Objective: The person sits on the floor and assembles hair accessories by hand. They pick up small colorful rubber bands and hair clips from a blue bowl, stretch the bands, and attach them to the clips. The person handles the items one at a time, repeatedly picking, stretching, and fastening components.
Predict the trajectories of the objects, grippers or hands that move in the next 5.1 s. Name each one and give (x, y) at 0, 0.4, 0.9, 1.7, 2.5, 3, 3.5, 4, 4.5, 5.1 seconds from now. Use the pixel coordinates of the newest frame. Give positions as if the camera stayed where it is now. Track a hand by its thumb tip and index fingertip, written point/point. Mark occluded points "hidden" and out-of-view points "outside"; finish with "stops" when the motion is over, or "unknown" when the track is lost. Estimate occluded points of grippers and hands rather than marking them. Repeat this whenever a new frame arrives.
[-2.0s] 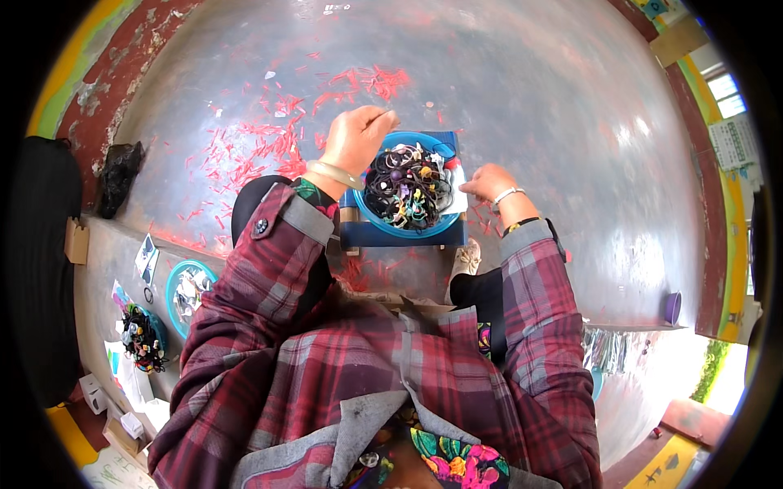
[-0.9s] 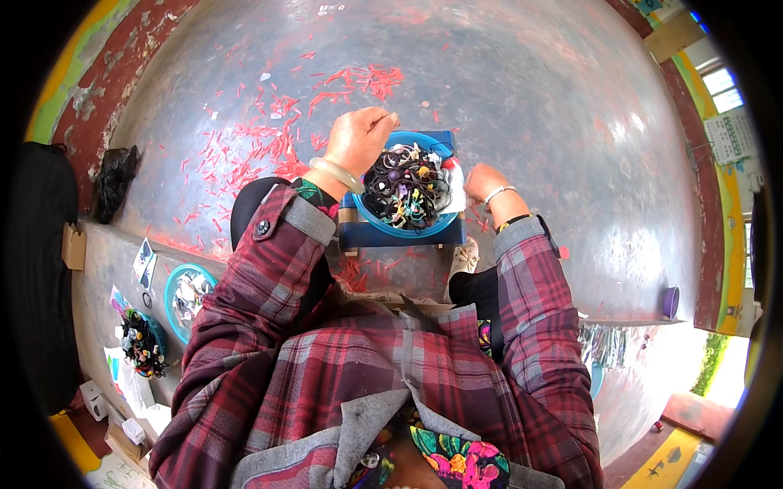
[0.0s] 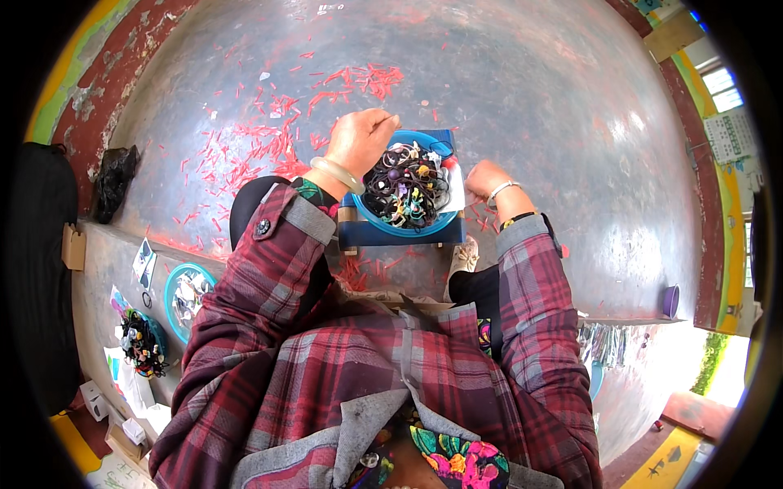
small clear plastic bag with red strip: hidden (462, 179) (462, 163) (461, 164) (473, 118) (439, 121) (431, 129) (436, 136) (439, 132) (428, 128)
left hand: (395, 120)/(390, 123) (396, 122)/(391, 124) (398, 123)/(392, 126) (448, 209)/(455, 187) (461, 205)/(457, 192) (426, 120)/(432, 124) (415, 133)/(421, 135) (423, 141)/(429, 140) (420, 138)/(420, 130) (422, 141)/(431, 137)
right hand: (469, 185)/(473, 191) (465, 181)/(472, 182) (476, 175)/(480, 181) (481, 154)/(478, 162) (498, 123)/(489, 130) (456, 140)/(449, 138) (439, 150)/(434, 147) (440, 152)/(440, 149) (442, 148)/(447, 149) (420, 164)/(429, 150)

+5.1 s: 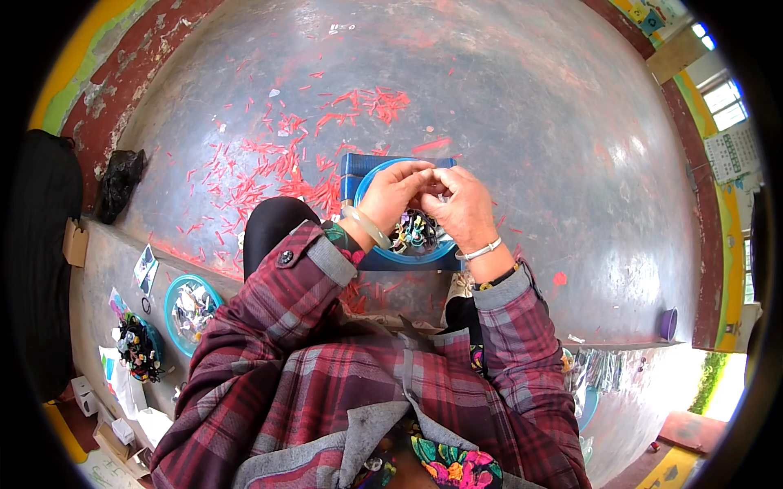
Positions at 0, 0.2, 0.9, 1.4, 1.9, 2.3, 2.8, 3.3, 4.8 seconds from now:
small clear plastic bag with red strip: (432, 159) (427, 165) (432, 170) (420, 184) (426, 178) stops
left hand: (425, 171)/(434, 167) (421, 167)/(431, 168) (425, 170)/(432, 169) (412, 162)/(430, 169) (412, 168)/(423, 170) (428, 183)/(430, 176) (421, 178)/(422, 174) (422, 172)/(432, 173) (414, 165)/(420, 160)
right hand: (422, 194)/(431, 181) (438, 184)/(442, 169) (440, 189)/(441, 188) (432, 197)/(437, 197) (441, 184)/(445, 170) (433, 192)/(432, 175) (449, 177)/(448, 179) (454, 179)/(443, 179) (456, 177)/(448, 171)

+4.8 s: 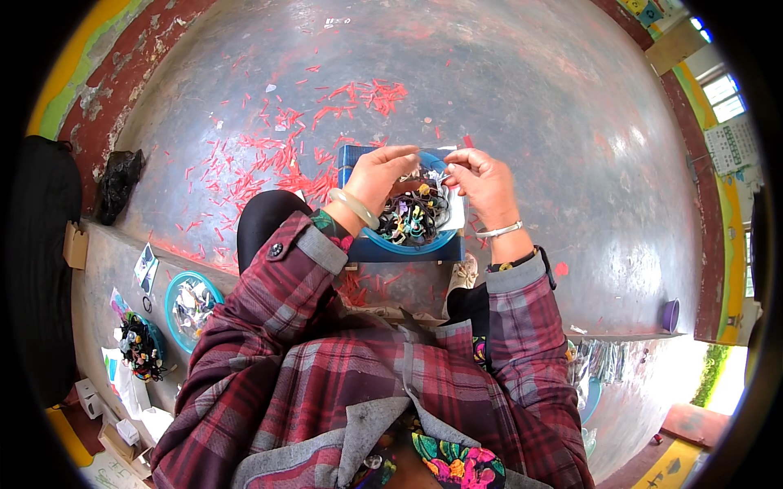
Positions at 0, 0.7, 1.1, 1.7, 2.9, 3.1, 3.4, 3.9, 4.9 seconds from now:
small clear plastic bag with red strip: (431, 167) (426, 162) (401, 136) (403, 139) (394, 133) (395, 136) (401, 143) (409, 151) (425, 177)
dark hair tie with purple bead: hidden hidden (393, 194) hidden (464, 140) (471, 139) (462, 143) (444, 147) (424, 180)
left hand: (411, 154)/(417, 149) (421, 159)/(427, 158) (386, 131)/(392, 130) (389, 136)/(395, 134) (377, 128)/(384, 127) (381, 131)/(387, 130) (388, 139)/(392, 140) (397, 148)/(400, 150) (418, 171)/(420, 173)
right hand: (454, 166)/(447, 160) (435, 179)/(429, 174) (441, 168)/(438, 163) (398, 198)/(404, 187) (483, 132)/(459, 123) (489, 131)/(463, 121) (476, 135)/(454, 122) (444, 157)/(445, 136) (437, 182)/(423, 162)

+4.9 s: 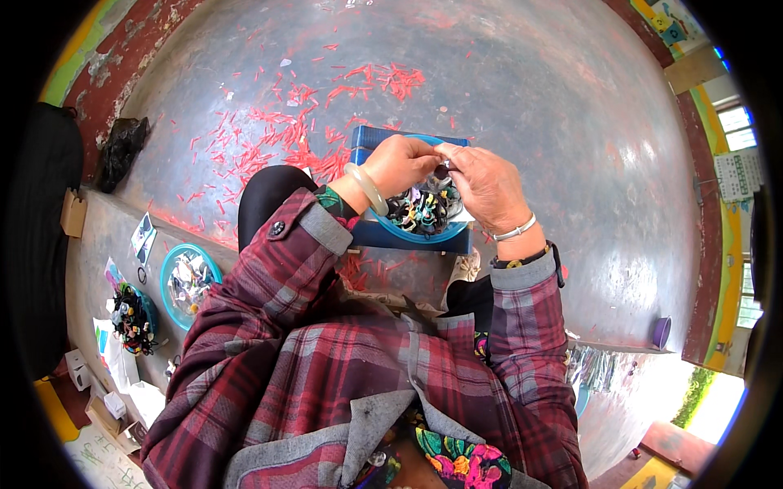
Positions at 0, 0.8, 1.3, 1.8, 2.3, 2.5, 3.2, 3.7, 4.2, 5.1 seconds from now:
small clear plastic bag with red strip: (444, 165) (448, 182) (452, 183) (453, 181) (451, 176) (446, 171) (452, 179) (445, 175) (443, 168) (442, 168)
left hand: (437, 159)/(438, 160) (440, 168)/(442, 175) (442, 173)/(445, 177) (442, 163)/(447, 167) (443, 158)/(449, 162) (444, 162)/(449, 166) (442, 172)/(447, 171) (442, 167)/(447, 176) (431, 153)/(437, 158) (438, 159)/(442, 164)
right hand: (457, 171)/(445, 150) (459, 174)/(452, 147) (470, 169)/(452, 146) (477, 155)/(475, 135) (463, 166)/(461, 157) (455, 175)/(452, 166) (459, 157)/(456, 153) (459, 175)/(454, 171) (460, 165)/(463, 155) (449, 173)/(451, 174)

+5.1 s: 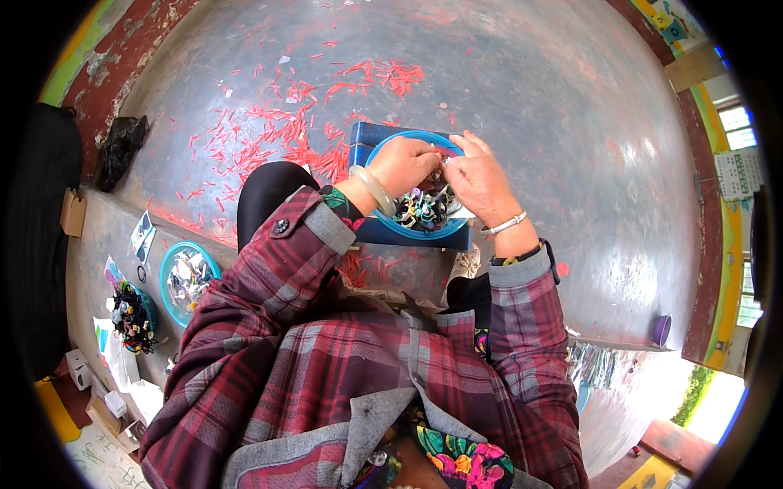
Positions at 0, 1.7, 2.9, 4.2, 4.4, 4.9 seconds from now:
small clear plastic bag with red strip: (442, 164) (450, 143) (457, 134) (444, 127) stops
dark hair tie with purple bead: (439, 174) (446, 160) (454, 145) (437, 143) (431, 143) (431, 138)
left hand: (438, 155)/(442, 160) (437, 132)/(445, 137) (435, 138)/(443, 143) (435, 131)/(439, 128) (425, 120)/(432, 119) (419, 116)/(436, 118)
right hand: (449, 169)/(451, 170) (459, 140)/(458, 146) (475, 131)/(466, 138) (453, 145)/(450, 146) (449, 146)/(445, 147) (453, 140)/(444, 148)

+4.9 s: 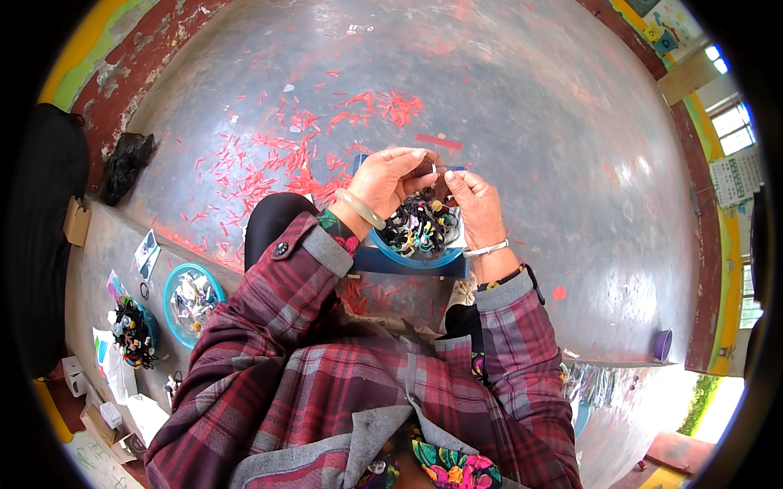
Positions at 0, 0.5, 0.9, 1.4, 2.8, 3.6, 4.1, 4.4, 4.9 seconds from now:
small clear plastic bag with red strip: (436, 161) (447, 177) (447, 176) (446, 177) (450, 192) stops
left hand: (418, 152)/(434, 154) (432, 167)/(446, 170) (431, 165)/(447, 168) (439, 176)/(448, 176) (439, 195)/(444, 185) (442, 196)/(447, 187) (440, 188)/(442, 178) (440, 195)/(446, 183) (443, 196)/(446, 183)
right hand: (450, 174)/(442, 181) (467, 168)/(456, 174) (470, 167)/(457, 177) (456, 181)/(457, 171) (449, 190)/(452, 187) (451, 189)/(453, 189) (453, 186)/(453, 179) (450, 188)/(452, 185) (454, 188)/(456, 186)

